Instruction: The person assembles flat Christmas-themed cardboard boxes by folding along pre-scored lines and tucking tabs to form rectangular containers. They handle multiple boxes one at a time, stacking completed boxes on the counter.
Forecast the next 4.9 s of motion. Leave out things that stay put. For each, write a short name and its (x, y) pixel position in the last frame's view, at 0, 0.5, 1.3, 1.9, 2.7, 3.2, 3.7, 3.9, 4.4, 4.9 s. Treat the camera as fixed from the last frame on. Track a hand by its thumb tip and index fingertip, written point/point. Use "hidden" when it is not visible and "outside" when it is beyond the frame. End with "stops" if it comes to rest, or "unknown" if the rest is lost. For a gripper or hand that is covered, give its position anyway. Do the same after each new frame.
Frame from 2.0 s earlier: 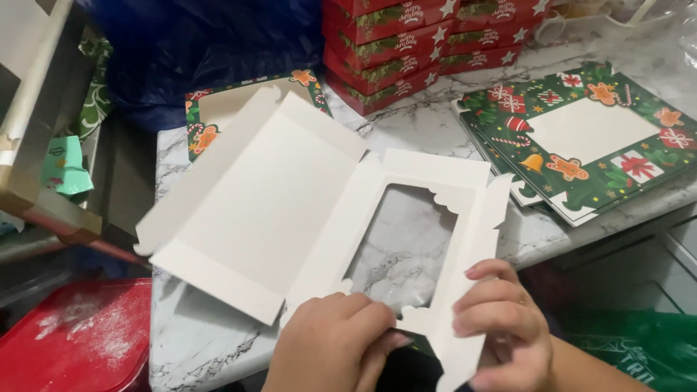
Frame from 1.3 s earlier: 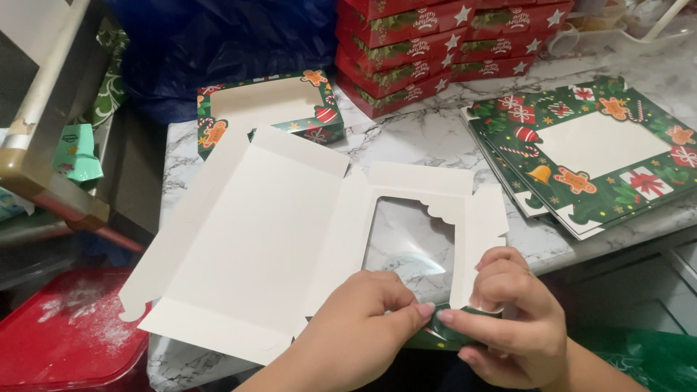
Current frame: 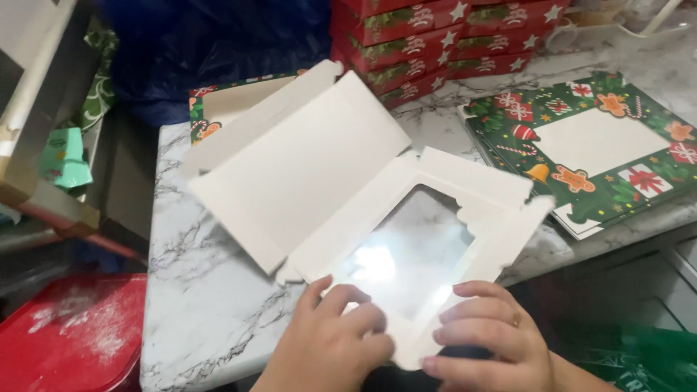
green Christmas cardboard box with window: (354, 218) (360, 232) (469, 174) (453, 255) (463, 273) (444, 283) (444, 281) (432, 283) (409, 248) (469, 192)
left hand: (380, 343)/(375, 350) (303, 366)/(305, 369) (573, 188)/(597, 250) outside/(646, 313) (682, 368)/(623, 276) outside/(613, 296) unknown
right hand: (443, 382)/(430, 362) (533, 287)/(563, 211) outside outside outside outside/(696, 370) outside/(671, 345) (687, 380)/(661, 341) outside/(680, 365) (641, 365)/(653, 347)

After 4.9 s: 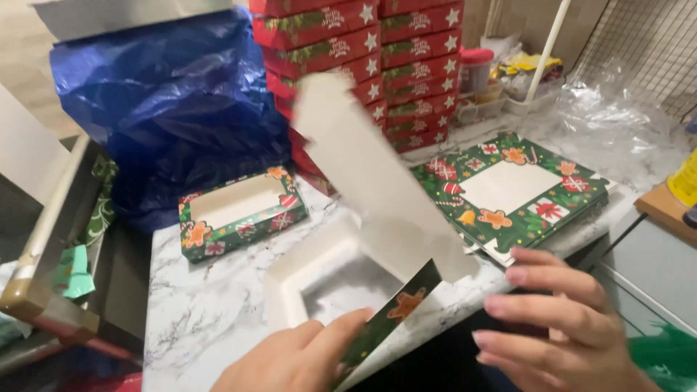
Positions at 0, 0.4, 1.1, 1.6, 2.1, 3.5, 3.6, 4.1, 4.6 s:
green Christmas cardboard box with window: (376, 250) (402, 267) (421, 282) (408, 282) (416, 281) (390, 281) (383, 272) (353, 271) (367, 305)
left hand: (340, 372)/(367, 313) (316, 361)/(344, 338) (398, 305)/(382, 341) (397, 310)/(371, 350) (384, 307)/(393, 331) (386, 347)/(400, 338) (392, 352)/(409, 330) (424, 369)/(436, 296) (467, 366)/(470, 336)
right hand: (480, 354)/(479, 337) (455, 305)/(449, 316) (444, 335)/(425, 307) (444, 349)/(411, 320) (449, 328)/(453, 298) (427, 366)/(438, 345) (438, 362)/(441, 352) outside (544, 386)/(535, 348)

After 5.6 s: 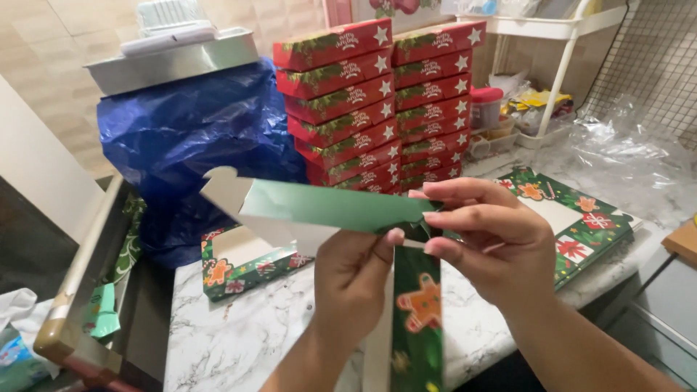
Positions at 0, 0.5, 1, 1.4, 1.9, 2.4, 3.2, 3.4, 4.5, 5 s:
green Christmas cardboard box with window: (376, 223) (373, 232) (373, 235) (369, 237) (377, 241) (376, 240) (367, 233) (372, 238) (379, 271) (352, 226)
left hand: (396, 234)/(386, 261) (388, 229)/(401, 233) (391, 241)/(398, 262) (393, 241)/(399, 234) (387, 237)/(395, 245) (394, 239)/(398, 260) (380, 231)/(377, 238) (389, 229)/(390, 229) (375, 282)/(373, 274) (388, 257)/(378, 264)
right hand: (426, 248)/(431, 221) (408, 237)/(418, 218) (403, 247)/(413, 227) (415, 257)/(412, 241) (426, 256)/(419, 247) (428, 244)/(424, 235) (420, 250)/(424, 231) (423, 247)/(429, 221) (426, 338)/(424, 303) (424, 259)/(426, 236)

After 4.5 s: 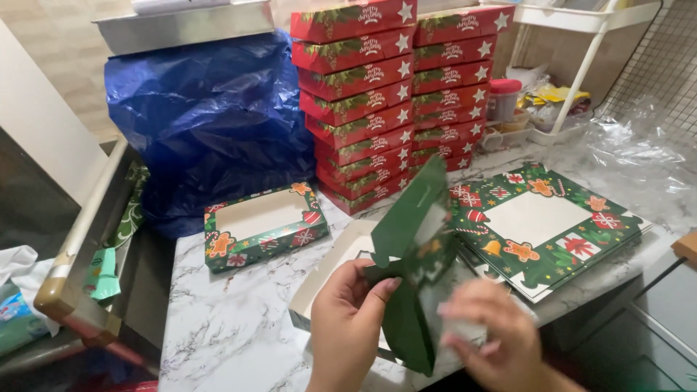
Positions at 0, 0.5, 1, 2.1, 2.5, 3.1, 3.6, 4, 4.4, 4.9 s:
green Christmas cardboard box with window: (397, 272) (376, 226) (368, 236) (355, 220) (359, 201) (366, 190) (372, 196) (376, 198) (385, 203) (393, 201)
left hand: (393, 283)/(391, 275) (411, 261)/(400, 267) (418, 247)/(412, 265) (395, 228)/(387, 241) (397, 216)/(384, 198) (420, 213)/(411, 201) (432, 223)/(421, 220) (435, 228)/(425, 220) (443, 235)/(435, 226) (438, 234)/(442, 225)
right hand: (444, 345)/(442, 309) (450, 266)/(457, 243) (447, 276)/(425, 255) (416, 247)/(404, 231) (427, 244)/(416, 223) (452, 234)/(436, 224) (457, 240)/(435, 241) (453, 243)/(432, 247) (467, 256)/(461, 242) (456, 263)/(448, 243)

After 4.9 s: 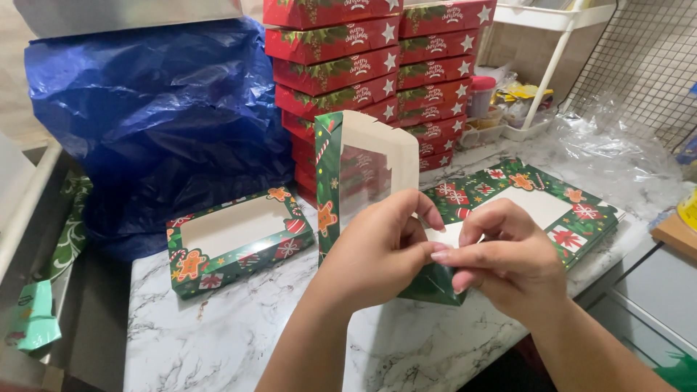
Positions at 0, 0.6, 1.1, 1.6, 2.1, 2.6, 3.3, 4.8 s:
green Christmas cardboard box with window: (381, 212) (396, 210) (455, 204) (496, 176) (473, 208) (412, 219) (394, 236) (392, 217)
left hand: (433, 247)/(436, 235) (467, 267)/(443, 254) (355, 240)/(348, 232) (512, 341)/(493, 324) (464, 227)/(473, 209) (486, 235)/(471, 220) (489, 241)/(453, 209) (484, 235)/(472, 249)
right hand: (455, 278)/(444, 256) (474, 250)/(464, 216) (632, 211)/(640, 191) (621, 211)/outside (562, 296)/(550, 288) (608, 287)/(558, 270) (593, 264)/(534, 245) (481, 283)/(542, 231)

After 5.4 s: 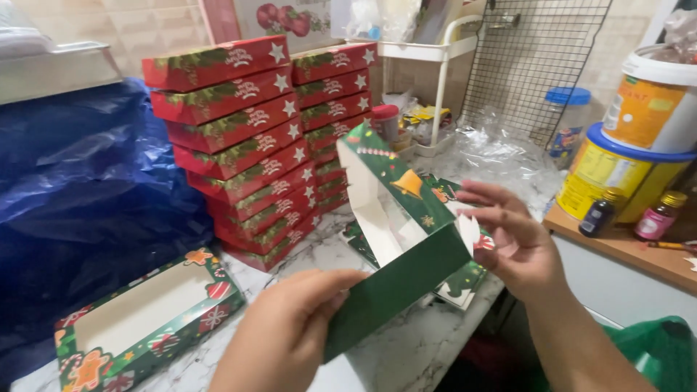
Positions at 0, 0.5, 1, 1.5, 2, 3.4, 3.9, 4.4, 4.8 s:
green Christmas cardboard box with window: (405, 240) (382, 271) (365, 265) (348, 274) (355, 276) (373, 283) (375, 284) (367, 292) (380, 284)
left hand: (339, 296)/(364, 282) (334, 303)/(363, 286) (374, 297)/(357, 324) (370, 299)/(355, 338) (370, 302)/(355, 337) (390, 308)/(363, 311) (355, 301)/(338, 325) (358, 307)/(335, 336) (356, 303)/(347, 320)
right hand: (473, 253)/(468, 215) (432, 338)/(441, 320) (420, 349)/(411, 307) (410, 365)/(386, 316) (406, 356)/(379, 337) (417, 366)/(407, 352) (435, 359)/(414, 341) (434, 368)/(413, 357) (435, 353)/(424, 320)

